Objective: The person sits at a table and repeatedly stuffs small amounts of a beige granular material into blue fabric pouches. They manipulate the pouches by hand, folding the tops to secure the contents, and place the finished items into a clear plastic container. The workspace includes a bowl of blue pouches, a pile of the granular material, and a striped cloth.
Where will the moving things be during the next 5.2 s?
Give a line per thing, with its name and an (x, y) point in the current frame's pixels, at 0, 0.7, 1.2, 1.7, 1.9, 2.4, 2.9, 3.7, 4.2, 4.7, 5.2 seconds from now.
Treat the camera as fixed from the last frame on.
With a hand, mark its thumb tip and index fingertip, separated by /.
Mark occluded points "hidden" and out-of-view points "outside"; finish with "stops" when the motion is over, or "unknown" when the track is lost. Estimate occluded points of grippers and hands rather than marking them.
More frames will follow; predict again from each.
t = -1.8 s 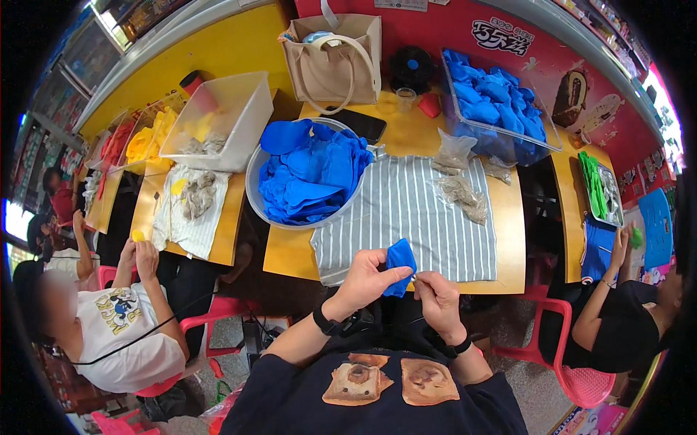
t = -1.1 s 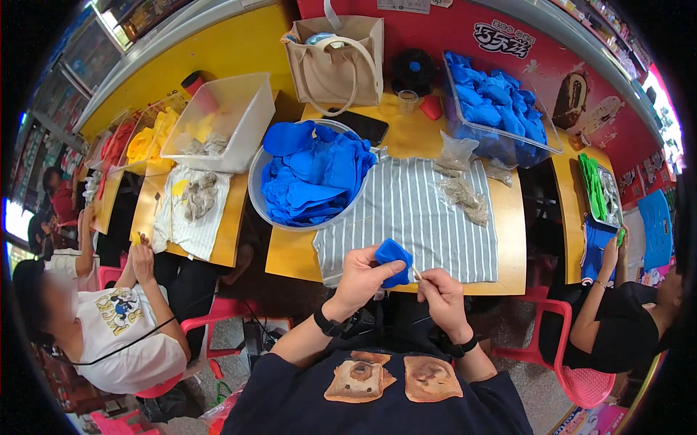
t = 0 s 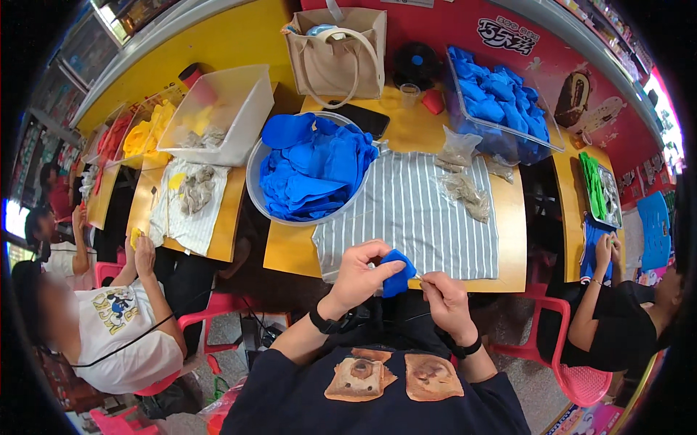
blue fabric pouch: (396, 273) (398, 267) (396, 268) (397, 255) (396, 264) (401, 269) (397, 275) (390, 277) (395, 275) (372, 256) (377, 265)
thin wooden stick: (419, 278) (414, 277) (415, 277) (422, 269) (425, 272) (417, 277) (414, 277) (409, 281) (423, 266) (435, 251) (439, 236)
left hand: (400, 265)/(399, 265) (408, 260)/(404, 264) (410, 262)/(405, 265) (394, 250)/(399, 235) (393, 251)/(401, 235) (400, 280)/(405, 275) (393, 261)/(395, 260) (385, 262)/(383, 267) (392, 261)/(391, 265) (368, 247)/(368, 241) (370, 249)/(368, 246)
right hand: (425, 283)/(422, 282) (415, 282)/(413, 280) (421, 281)/(420, 280) (431, 274)/(429, 273) (433, 279)/(433, 278) (419, 285)/(416, 285) (416, 285)/(414, 286) (412, 288)/(410, 285) (411, 287)/(408, 285) (445, 267)/(443, 265) (389, 276)/(392, 265)

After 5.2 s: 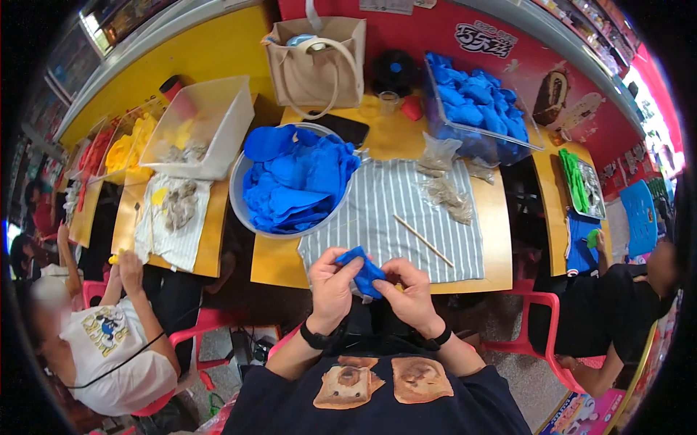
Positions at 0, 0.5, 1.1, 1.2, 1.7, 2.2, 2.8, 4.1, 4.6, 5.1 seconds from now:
blue fabric pouch: (364, 273) (363, 282) (378, 264) (385, 255) (382, 259) (374, 249) (366, 248) stops
small plastic bag of beige filling: (439, 152) (439, 152) (439, 152) (439, 152) (439, 152) (439, 152) (438, 152) (381, 297) (382, 299) (372, 302)
left hand: (356, 258)/(353, 255) (363, 259)/(363, 261) (367, 247)/(369, 250) (376, 261)/(377, 263) (377, 272)/(378, 269) (374, 265)/(362, 242) (364, 270)/(361, 254) (364, 300)/(377, 284) (367, 288)/(376, 280) (374, 288)/(383, 280)
right hand: (376, 284)/(378, 272) (375, 291)/(374, 274) (392, 287)/(400, 267) (398, 281)/(405, 263) (396, 279)/(403, 258) (435, 229)/(437, 207) (449, 155)/(449, 153) (396, 300)/(384, 282) (403, 306)/(399, 311) (385, 309)/(378, 281)

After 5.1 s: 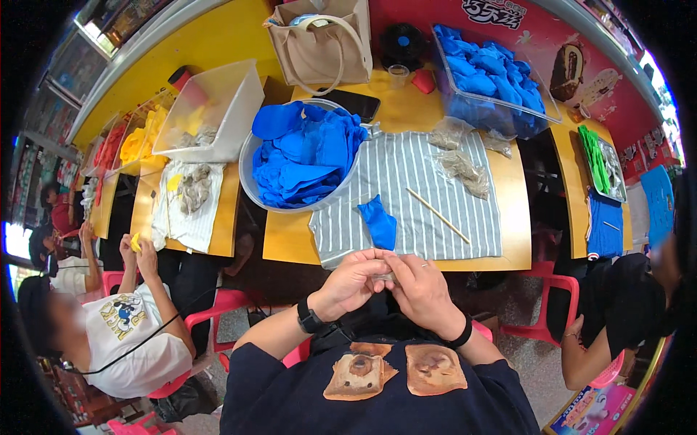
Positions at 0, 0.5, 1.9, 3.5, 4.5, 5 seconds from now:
blue fabric pouch: (378, 223) (377, 213) (390, 249) (394, 232) (394, 229) (400, 227)
small plastic bag of beige filling: (384, 278) (431, 253) (412, 256) (395, 261) (403, 258) (407, 256)
left hand: (386, 264)/(396, 257) (390, 244)/(385, 239) (388, 242)/(392, 243) (388, 245)/(389, 244) (391, 244)/(391, 243) (402, 243)/(400, 244)
right hand: (398, 286)/(390, 257) (433, 243)/(421, 238) (408, 252)/(410, 244) (396, 261)/(393, 252) (406, 247)/(404, 244) (410, 244)/(408, 244)

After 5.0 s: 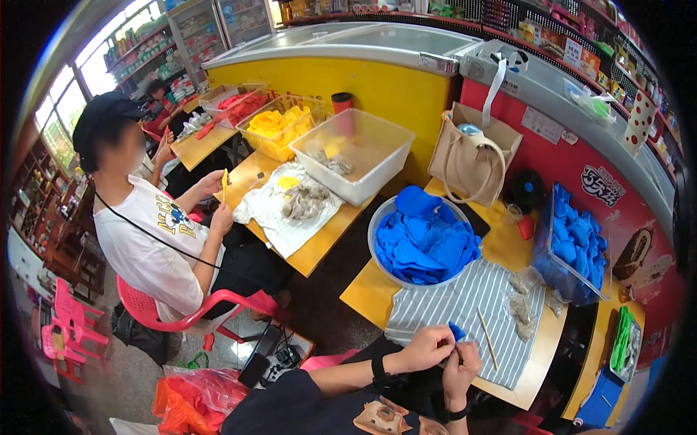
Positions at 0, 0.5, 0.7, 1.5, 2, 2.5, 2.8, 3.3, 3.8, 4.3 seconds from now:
blue fabric pouch: (456, 333) (465, 338) (458, 345) (450, 350) (446, 351) (454, 348) (453, 345) (455, 349) (448, 358) (446, 355)
small plastic bag of beige filling: (449, 357) (453, 368) (449, 371) (447, 372) (447, 371) (458, 365) (459, 364) (469, 360) (467, 362) (463, 360)
left hand: (452, 345)/(449, 345) (455, 350)/(454, 345) (454, 346)/(456, 340) (449, 354)/(446, 357) (443, 359)/(436, 359) (452, 354)/(454, 357) (453, 352)/(458, 337) (458, 348)/(459, 347) (458, 351)/(462, 351) (461, 342)/(463, 347)
right hand: (456, 349)/(456, 348) (465, 346)/(467, 347) (464, 344)/(463, 347) (457, 350)/(456, 351) (455, 354)/(455, 350) (459, 358)/(467, 345) (449, 367)/(465, 347) (462, 362)/(475, 339) (455, 363)/(465, 351) (453, 368)/(470, 343)

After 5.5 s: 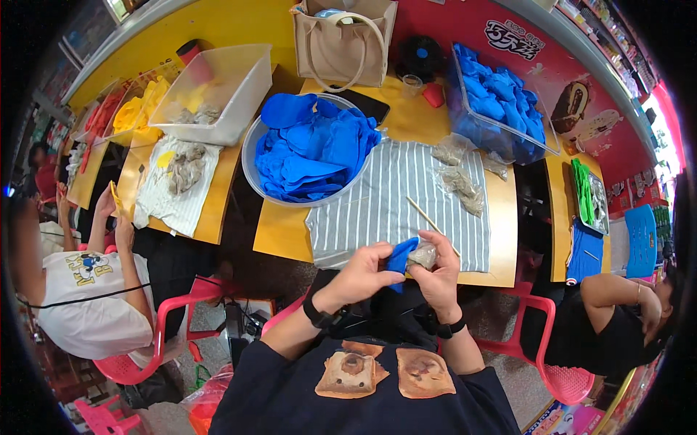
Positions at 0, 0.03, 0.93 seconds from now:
small plastic bag of beige filling: (423, 256) (422, 257) (412, 266)
left hand: (401, 278)/(408, 260) (401, 280)/(409, 261) (397, 257)/(401, 257)
right hand: (412, 264)/(420, 233) (413, 264)/(420, 233) (406, 266)/(409, 256)

